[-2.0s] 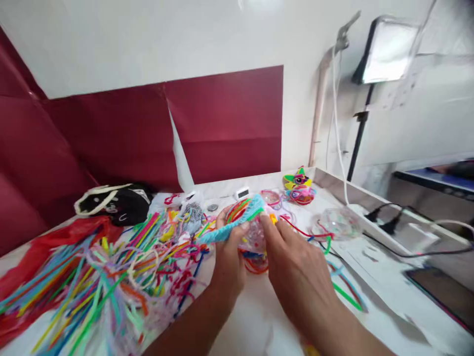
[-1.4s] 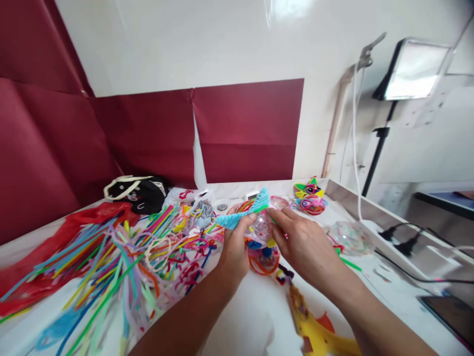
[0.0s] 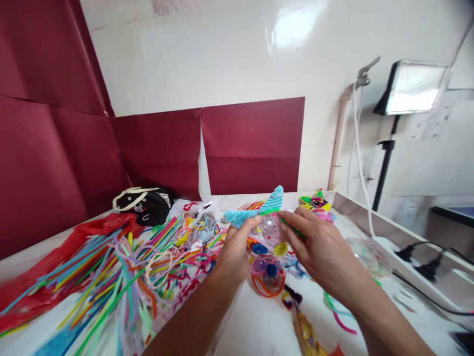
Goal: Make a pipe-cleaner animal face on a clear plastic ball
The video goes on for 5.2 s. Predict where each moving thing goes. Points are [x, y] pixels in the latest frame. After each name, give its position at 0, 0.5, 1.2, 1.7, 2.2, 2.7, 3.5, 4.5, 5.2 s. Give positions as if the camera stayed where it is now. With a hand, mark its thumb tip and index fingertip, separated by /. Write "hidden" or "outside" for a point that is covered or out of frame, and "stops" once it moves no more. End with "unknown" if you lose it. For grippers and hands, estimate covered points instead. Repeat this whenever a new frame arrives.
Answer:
clear plastic ball animal face with blue ears: [267, 230] [268, 232] [273, 231] [272, 232] [270, 231] [272, 233] [272, 234] [266, 228] [274, 242]
green pipe cleaner: [284, 220] [288, 221] [284, 213] [286, 216] [286, 218] [291, 239] [293, 241] [285, 251] [286, 259]
left hand: [263, 215]/[258, 203] [262, 216]/[262, 207] [264, 222]/[261, 208] [264, 222]/[261, 209] [261, 220]/[257, 206] [262, 223]/[258, 208] [265, 221]/[265, 213] [258, 215]/[263, 212] [265, 227]/[274, 226]
right hand: [283, 225]/[275, 221] [288, 227]/[276, 217] [297, 226]/[282, 227] [295, 228]/[285, 228] [295, 230]/[284, 229] [296, 233]/[285, 231] [296, 231]/[293, 232] [280, 225]/[288, 209] [288, 239]/[288, 219]

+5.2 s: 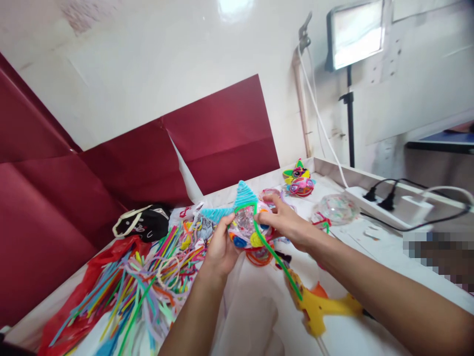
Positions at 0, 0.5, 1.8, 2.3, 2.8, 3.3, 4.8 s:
clear plastic ball animal face with blue ears: [247, 223] [256, 227] [264, 218] [267, 217] [266, 218] [265, 219] [265, 222]
green pipe cleaner: [260, 234] [274, 237] [276, 227] [274, 223] stops
left hand: [237, 214]/[246, 210] [242, 217]/[255, 210] [279, 246]/[271, 239] [266, 245]/[269, 233] [265, 244]/[271, 227] [260, 243]/[273, 229] [260, 242]/[274, 230]
right hand: [255, 218]/[259, 200] [267, 221]/[269, 204] [276, 212]/[282, 199] [280, 211]/[288, 198] [277, 213]/[285, 199] [277, 215]/[284, 201] [274, 218]/[277, 208]

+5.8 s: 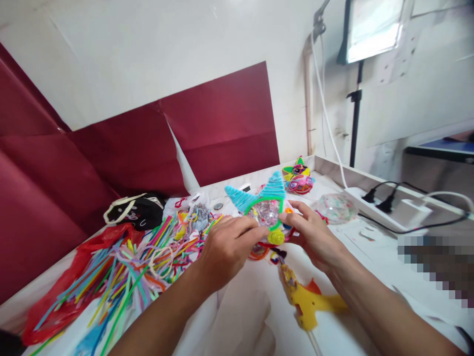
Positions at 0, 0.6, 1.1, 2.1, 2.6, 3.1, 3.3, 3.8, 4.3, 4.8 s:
clear plastic ball animal face with blue ears: [267, 218] [268, 219] [268, 220] [272, 218] [273, 219] [274, 217] [275, 217] [276, 217] [279, 218] [282, 218]
green pipe cleaner: [278, 223] [279, 226] [280, 227] [279, 230] [280, 230] [282, 227] [283, 226] [285, 228] [287, 231] [294, 228]
left hand: [258, 236]/[268, 234] [264, 236]/[271, 236] [268, 240]/[272, 238] [260, 233]/[267, 233] [263, 236]/[271, 235] [271, 237]/[272, 236] [272, 239]/[276, 234] [273, 245]/[279, 237] [276, 248]/[283, 239] [281, 248]/[285, 240]
right hand: [278, 215]/[280, 204] [279, 215]/[280, 207] [281, 218]/[279, 208] [283, 220]/[283, 208] [284, 220]/[283, 208] [285, 218]/[284, 209] [285, 218]/[284, 209] [288, 219]/[288, 210] [290, 225]/[286, 210] [289, 229]/[288, 211]

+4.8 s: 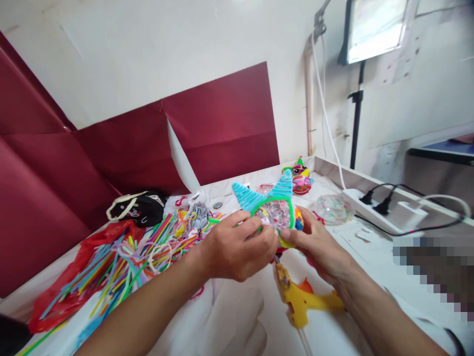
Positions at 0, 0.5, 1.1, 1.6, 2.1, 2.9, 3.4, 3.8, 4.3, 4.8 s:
clear plastic ball animal face with blue ears: [275, 218] [277, 217] [279, 217] [280, 219] [278, 220] [280, 221] [279, 222] [279, 223] stops
green pipe cleaner: [286, 228] [288, 228] [290, 228] [283, 232] [281, 231] [281, 234] [280, 235] [280, 236] stops
left hand: [271, 247]/[277, 239] [274, 247]/[281, 239] [276, 244]/[283, 238] [263, 228]/[269, 226] [264, 225]/[266, 222] [264, 221]/[265, 225] [262, 220]/[262, 224] [255, 220]/[261, 224] [253, 219]/[253, 225] [250, 222]/[255, 227]

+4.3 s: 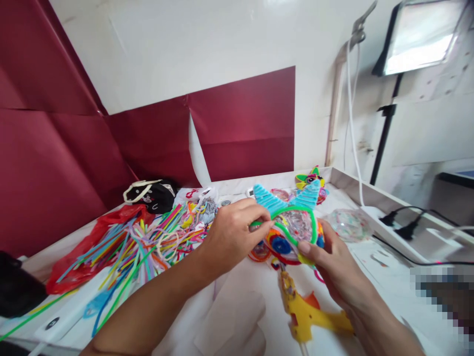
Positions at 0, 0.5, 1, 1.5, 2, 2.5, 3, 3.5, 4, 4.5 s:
clear plastic ball animal face with blue ears: [295, 230] [295, 232] [294, 232] [293, 235] [288, 236] [279, 219] [276, 220] [273, 222] [270, 227] [270, 227]
green pipe cleaner: [295, 244] [295, 245] [293, 247] [293, 250] [289, 251] [278, 232] [275, 231] [274, 235] stops
left hand: [270, 220]/[269, 226] [267, 223]/[271, 229] [263, 223]/[270, 228] [266, 231]/[254, 212] [265, 230]/[258, 223] [258, 214]/[257, 198] [255, 215]/[263, 210] [254, 219]/[265, 218] [251, 223]/[263, 222] [250, 223]/[261, 221]
right hand: [298, 240]/[298, 218] [298, 242]/[299, 220] [297, 243]/[298, 216] [296, 247]/[300, 216] [293, 249]/[298, 219] [281, 231]/[291, 207] [278, 230]/[287, 207] [276, 232]/[281, 213] [273, 239]/[272, 215] [272, 242]/[272, 214]

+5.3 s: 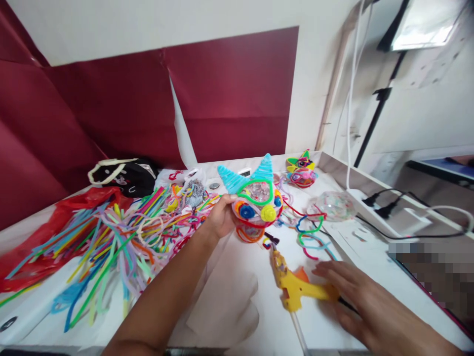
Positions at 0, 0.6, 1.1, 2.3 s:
clear plastic ball animal face with blue ears: [256, 200] [254, 197] [262, 209] [267, 209]
green pipe cleaner: [259, 204] [257, 203] [267, 220] [271, 220]
left hand: [237, 199]/[243, 199] [233, 197]/[240, 198] [240, 204]/[252, 200] [243, 204]/[256, 195]
right hand: [336, 303]/[313, 277] [336, 293]/[316, 284] [325, 271]/[317, 247] [340, 270]/[333, 266]

